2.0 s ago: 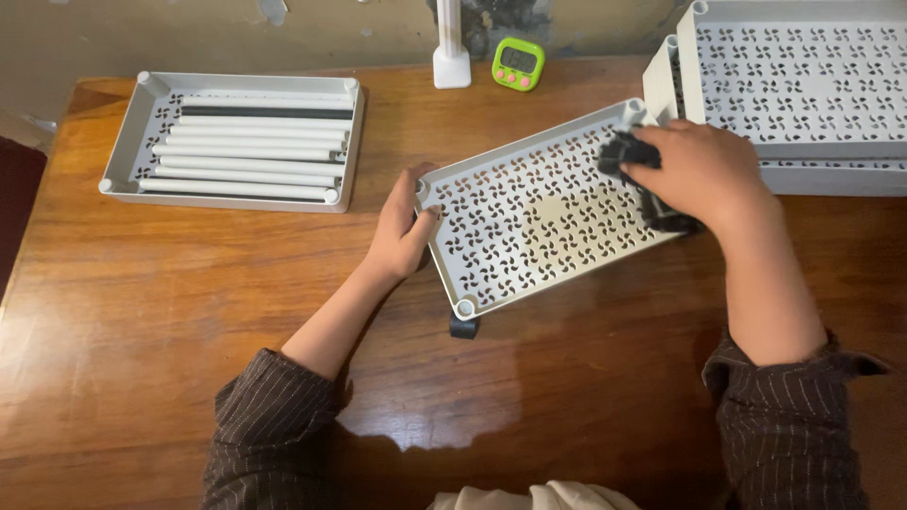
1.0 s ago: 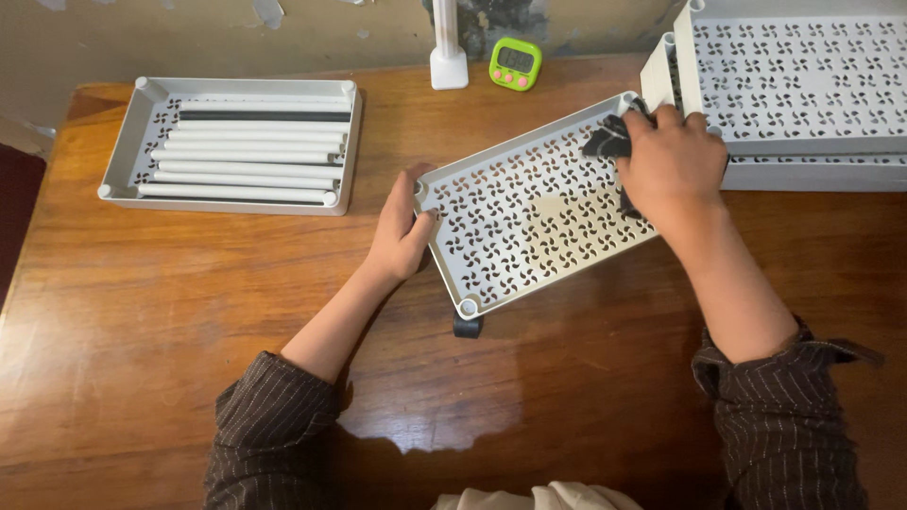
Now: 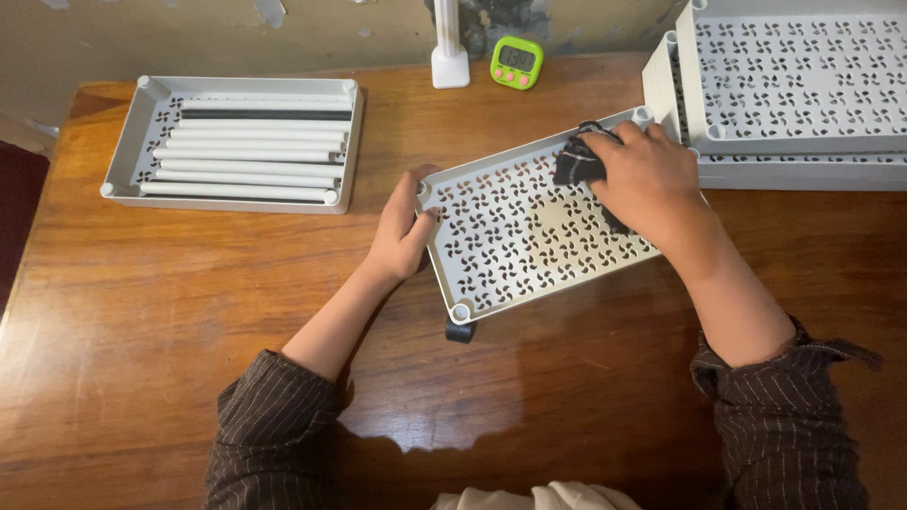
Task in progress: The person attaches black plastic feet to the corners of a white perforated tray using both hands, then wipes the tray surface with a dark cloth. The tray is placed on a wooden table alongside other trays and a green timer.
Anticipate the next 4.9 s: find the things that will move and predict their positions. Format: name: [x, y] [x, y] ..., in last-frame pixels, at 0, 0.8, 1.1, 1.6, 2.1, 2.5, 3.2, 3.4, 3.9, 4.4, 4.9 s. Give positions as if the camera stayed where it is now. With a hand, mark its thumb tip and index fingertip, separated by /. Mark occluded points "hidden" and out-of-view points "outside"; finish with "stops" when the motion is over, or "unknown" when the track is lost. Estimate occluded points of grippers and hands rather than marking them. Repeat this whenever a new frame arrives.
dark checked cloth: [587, 167] [550, 189] [610, 162] [497, 244] [591, 172] [491, 242] [560, 184] [492, 245] [578, 174] [490, 245] [594, 194]
right hand: [594, 187]/[586, 137] [560, 215]/[562, 169] [618, 178]/[631, 143] [523, 254]/[484, 223] [600, 189]/[612, 150] [519, 258]/[481, 222] [566, 206]/[572, 165] [512, 265]/[479, 225] [587, 196]/[595, 161] [516, 263]/[484, 223] [605, 201]/[612, 186]

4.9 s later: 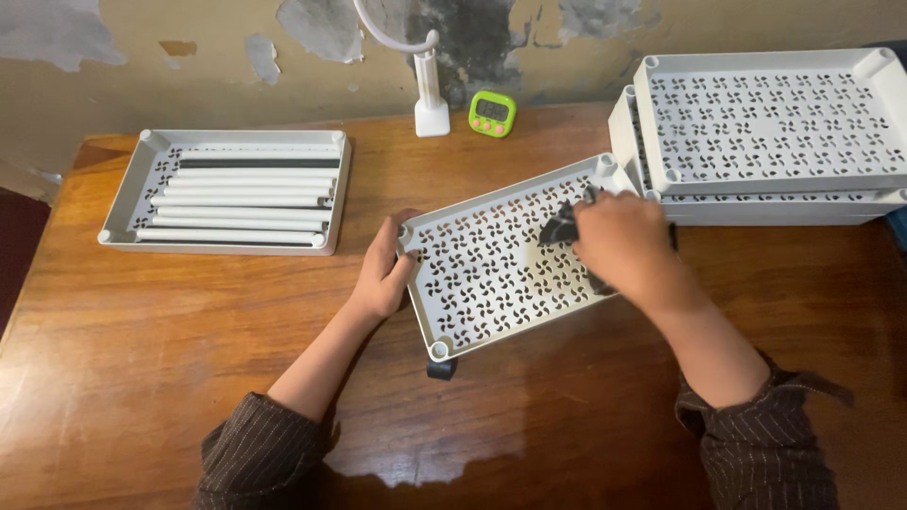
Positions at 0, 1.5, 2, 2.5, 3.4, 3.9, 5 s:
dark checked cloth: [571, 232] [542, 226] [464, 287] [570, 206] [538, 236] [531, 225] [589, 211]
right hand: [582, 239]/[588, 225] [553, 234]/[541, 208] [495, 310]/[460, 272] [574, 225]/[592, 187] [547, 251]/[554, 210] [545, 232]/[534, 192] [597, 220]/[603, 188]

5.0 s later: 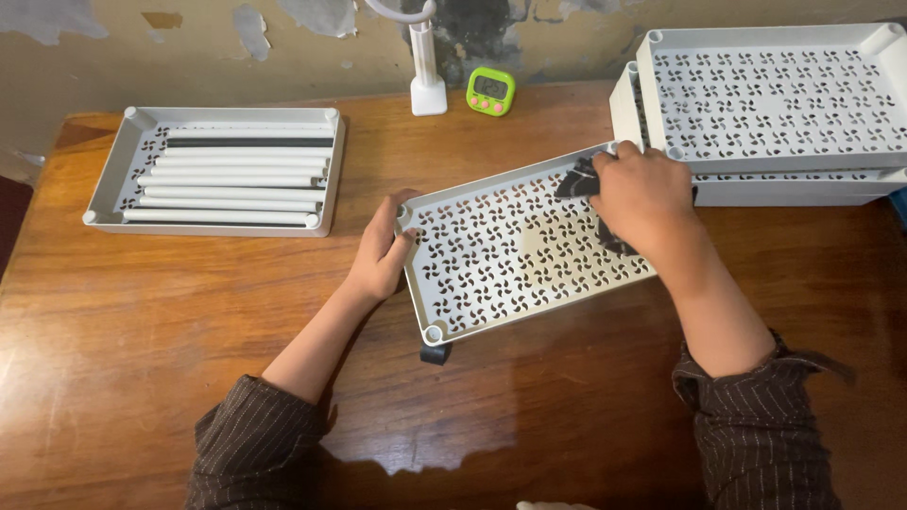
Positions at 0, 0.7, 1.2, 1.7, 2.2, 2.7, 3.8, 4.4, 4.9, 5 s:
dark checked cloth: [590, 193] [516, 244] [516, 231] [580, 200] [470, 282] [580, 201] [473, 263] [534, 221] [569, 192] [587, 182]
right hand: [598, 201]/[604, 169] [521, 244]/[484, 222] [535, 240]/[498, 207] [587, 214]/[580, 184] [495, 263]/[447, 259] [592, 214]/[590, 180] [499, 250]/[469, 231] [547, 227]/[532, 191] [573, 207]/[580, 174] [588, 196]/[601, 158]

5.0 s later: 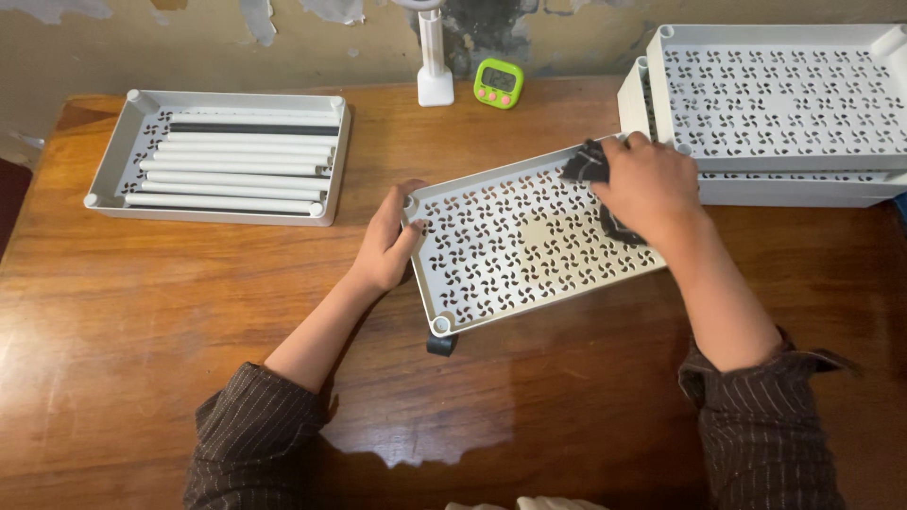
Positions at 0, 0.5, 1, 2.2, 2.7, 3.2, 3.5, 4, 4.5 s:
dark checked cloth: [595, 176] [486, 256] [561, 191] [487, 272] [600, 201] [571, 197] [547, 209] [573, 188] [480, 269]
right hand: [596, 189]/[610, 151] [499, 265]/[467, 225] [574, 205]/[567, 162] [521, 273]/[473, 246] [615, 212]/[605, 180] [594, 197]/[566, 167] [572, 211]/[547, 173] [588, 204]/[574, 161] [490, 264]/[460, 245]

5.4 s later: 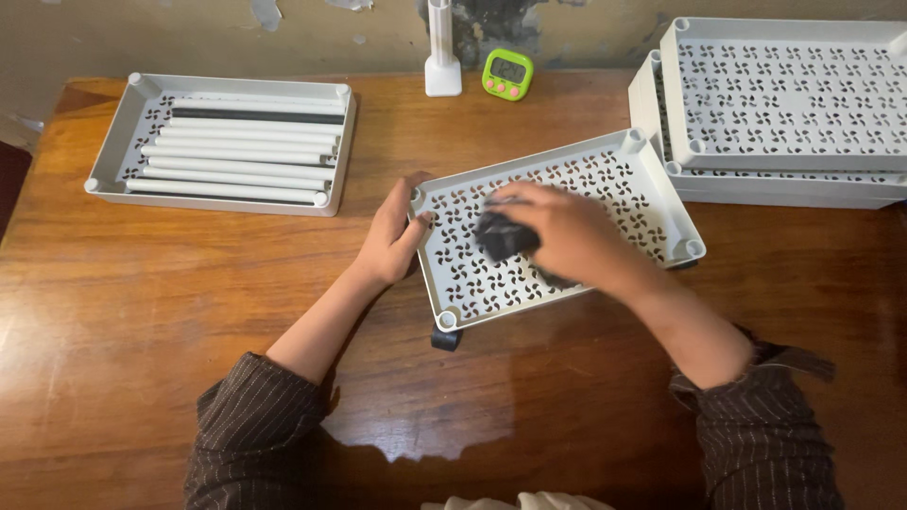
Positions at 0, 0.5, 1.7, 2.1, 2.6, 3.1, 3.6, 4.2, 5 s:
white perforated tray with black wheels: [546, 229] [547, 230] [545, 231] [546, 233] [544, 234] [549, 239] stops
dark checked cloth: [509, 235] [501, 250] [549, 217] [528, 233] [598, 182] [541, 214] [554, 205] [578, 183] [500, 230]
left hand: [425, 214]/[430, 184] [427, 216]/[429, 184] [426, 215]/[429, 182] [428, 214]/[431, 184] [425, 216]/[430, 185] [431, 217]/[432, 194] [430, 219]/[423, 225] [425, 235]/[450, 203] [425, 234]/[443, 215]
right hand: [531, 244]/[489, 219] [525, 254]/[488, 227] [565, 222]/[548, 188] [551, 229]/[521, 200] [611, 200]/[617, 166] [557, 232]/[533, 189] [568, 221]/[555, 175] [597, 197]/[606, 160] [526, 236]/[488, 203]

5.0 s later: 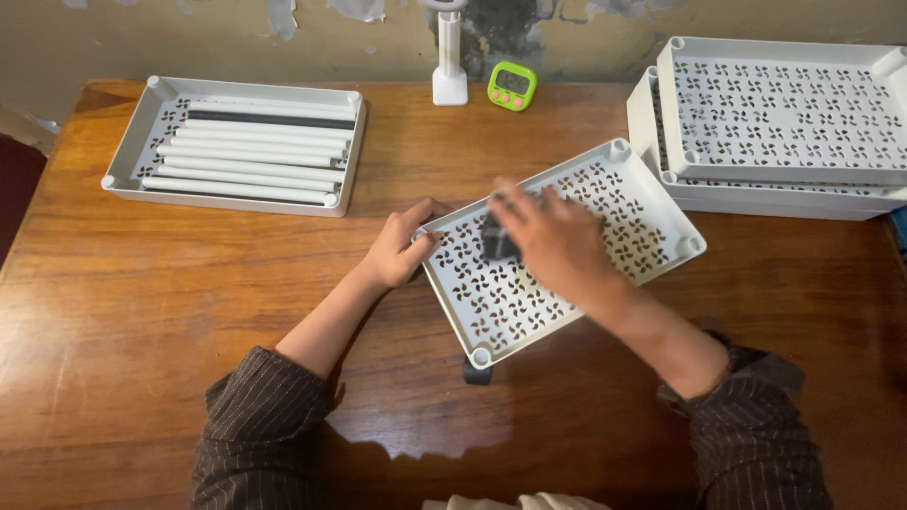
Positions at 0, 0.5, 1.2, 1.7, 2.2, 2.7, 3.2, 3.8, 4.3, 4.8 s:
dark checked cloth: [505, 234] [558, 190] [607, 202] [536, 250] [513, 276] [603, 202] [487, 275] [537, 215] [545, 201] [506, 237]
right hand: [530, 239]/[493, 207] [575, 203]/[572, 158] [618, 211]/[623, 191] [566, 257]/[539, 258] [545, 268]/[534, 262] [609, 207]/[620, 201] [510, 274]/[477, 250] [556, 222]/[539, 198] [564, 209]/[544, 171] [525, 245]/[496, 216]

